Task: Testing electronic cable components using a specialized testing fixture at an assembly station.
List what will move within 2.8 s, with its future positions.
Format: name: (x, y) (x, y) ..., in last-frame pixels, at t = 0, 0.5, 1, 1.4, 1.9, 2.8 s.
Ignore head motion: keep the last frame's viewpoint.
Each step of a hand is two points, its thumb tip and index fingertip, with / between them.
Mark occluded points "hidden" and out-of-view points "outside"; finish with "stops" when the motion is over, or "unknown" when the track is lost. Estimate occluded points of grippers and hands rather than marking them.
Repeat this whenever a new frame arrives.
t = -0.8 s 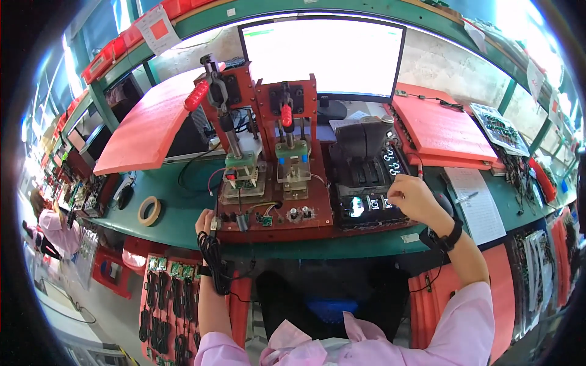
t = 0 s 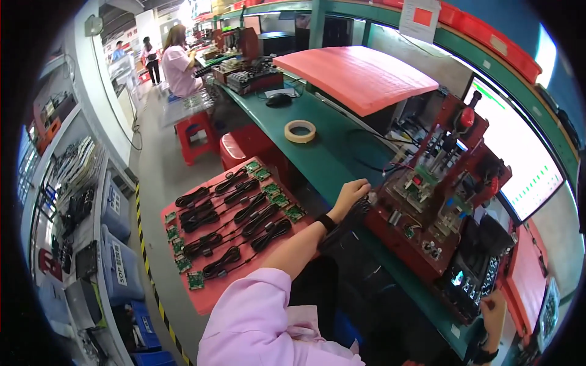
coiled black cable with connector: (349, 222) (351, 222) (352, 221) (352, 221) (353, 220) (324, 209)
right hand: (484, 305)/(487, 302) (489, 297)/(489, 290) (489, 290)/(491, 290) (491, 283)/(494, 290) (488, 290)/(493, 298) (481, 291)/(480, 288)

